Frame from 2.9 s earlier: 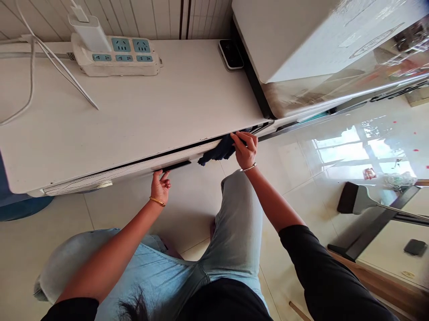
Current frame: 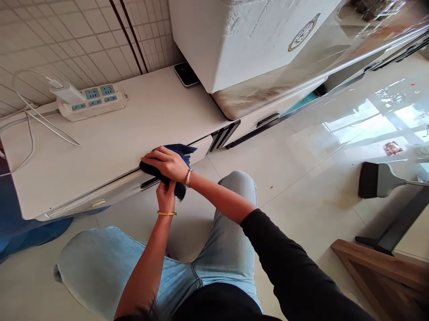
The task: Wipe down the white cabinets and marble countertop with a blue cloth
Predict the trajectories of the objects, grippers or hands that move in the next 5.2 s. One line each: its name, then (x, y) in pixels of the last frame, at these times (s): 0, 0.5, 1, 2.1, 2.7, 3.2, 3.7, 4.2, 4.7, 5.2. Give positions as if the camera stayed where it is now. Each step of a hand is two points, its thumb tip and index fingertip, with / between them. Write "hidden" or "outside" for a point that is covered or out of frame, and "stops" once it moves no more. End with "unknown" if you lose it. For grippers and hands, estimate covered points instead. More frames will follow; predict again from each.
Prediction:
dark blue cloth: (172, 162) (205, 141) (163, 162) (66, 198) (123, 218) (107, 212) (117, 214) (111, 217) (119, 212) (115, 205)
left hand: (173, 177)/(170, 178) (187, 144)/(193, 142) (135, 171)/(138, 167) (24, 196)/(36, 196) (107, 229)/(107, 226) (79, 223)/(84, 213) (87, 221)/(92, 219) (67, 225)/(72, 222) (85, 209)/(94, 211) (82, 209)/(93, 209)
right hand: (154, 161)/(140, 162) (214, 132)/(210, 125) (165, 157)/(160, 153) (35, 186)/(52, 187) (126, 216)/(124, 216) (125, 214)/(130, 208) (125, 211)/(133, 208) (122, 213)/(131, 207) (126, 215)/(132, 210) (120, 201)/(134, 199)

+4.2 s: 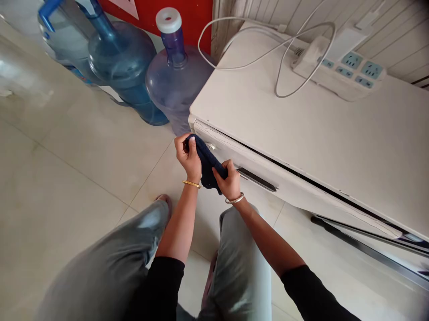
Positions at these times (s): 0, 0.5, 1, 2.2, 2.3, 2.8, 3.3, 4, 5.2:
dark blue cloth: (208, 163) (209, 163) (215, 156) (217, 155) (218, 155) (218, 155) (220, 157) stops
left hand: (192, 136)/(190, 136) (200, 135)/(197, 141) (200, 133)/(199, 139) (198, 135)/(203, 141) (198, 134)/(203, 140) (196, 132)/(199, 138) (193, 131)/(197, 134) (199, 131)/(201, 134) (199, 125)/(202, 129)
right hand: (213, 168)/(222, 171) (209, 171)/(216, 172) (222, 158)/(227, 168) (222, 161)/(228, 169) (222, 160)/(228, 169) (222, 159)/(227, 167) (221, 159)/(225, 164) (219, 160)/(225, 165) (218, 157)/(224, 163)

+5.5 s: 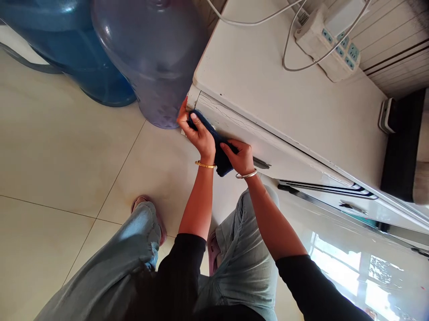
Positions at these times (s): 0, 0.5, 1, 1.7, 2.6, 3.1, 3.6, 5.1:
left hand: (193, 108)/(195, 111) (191, 112)/(192, 110) (191, 107)/(193, 113) (199, 110)/(197, 120) (195, 108)/(192, 118) (194, 107)/(188, 116) (191, 104)/(187, 109) (202, 102)/(197, 109)

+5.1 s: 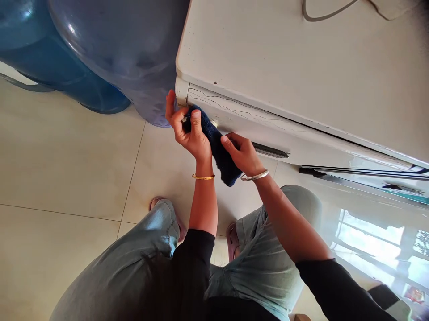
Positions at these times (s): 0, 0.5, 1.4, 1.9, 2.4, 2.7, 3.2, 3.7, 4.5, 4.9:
dark blue cloth: (217, 147) (213, 137) (212, 139) (216, 145) (213, 142) (213, 141) (210, 148) (198, 141) (203, 141) (202, 141)
left hand: (195, 96)/(191, 104) (181, 108)/(192, 118) (184, 109)/(187, 110) (184, 113)/(189, 116) (183, 112)/(189, 115) (182, 109)/(189, 110) (178, 125)/(180, 120) (176, 127)/(174, 125) (191, 120)/(186, 119) (191, 117)/(185, 121)
right hand: (219, 138)/(221, 147) (210, 133)/(215, 145) (210, 135)/(212, 143) (211, 135)/(212, 142) (212, 135)/(214, 144) (213, 135)/(215, 143) (211, 146)/(213, 147) (202, 148)/(213, 153) (207, 161)/(208, 147) (210, 148)/(211, 124)

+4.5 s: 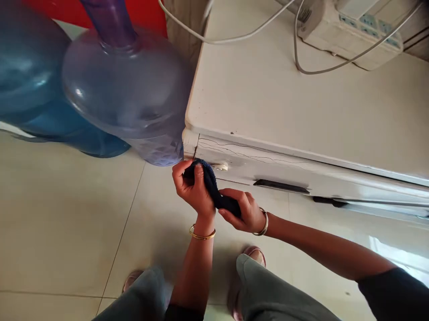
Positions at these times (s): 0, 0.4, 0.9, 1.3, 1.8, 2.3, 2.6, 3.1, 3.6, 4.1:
dark blue cloth: (212, 187) (211, 188) (209, 180) (234, 200) (219, 198) (257, 207) (255, 199) (241, 191) (225, 172) (209, 174)
left hand: (196, 164)/(190, 164) (197, 162)/(189, 166) (199, 164)/(191, 167) (205, 173)/(201, 173) (181, 174)/(174, 174) (215, 171)/(211, 171) (235, 170)/(232, 171) (211, 156)/(205, 163) (224, 160)/(223, 165) (200, 161)/(193, 164)
right hand: (220, 211)/(218, 193) (221, 194)/(221, 168) (217, 193)/(213, 174) (240, 182)/(229, 183) (222, 163)/(202, 186) (278, 180)/(254, 184) (273, 178)/(257, 182) (272, 180)/(263, 183) stops

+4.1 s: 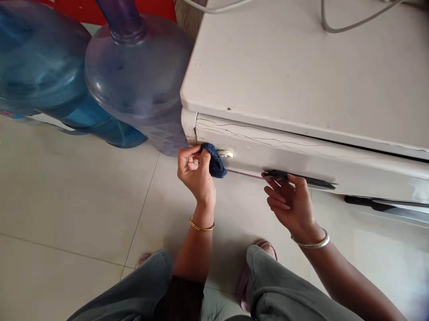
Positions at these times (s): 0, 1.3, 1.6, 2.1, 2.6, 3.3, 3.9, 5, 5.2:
dark blue cloth: (214, 160) (208, 158) (210, 154) (206, 156) (203, 166) (202, 161) (205, 164) (203, 164) (203, 158)
left hand: (205, 147)/(198, 150) (204, 144)/(199, 152) (202, 140)/(196, 149) (200, 143)/(196, 153) (198, 144)/(194, 152) (198, 141)/(192, 147) (200, 145)/(194, 150) (200, 147)/(195, 153) (198, 148)/(193, 153)

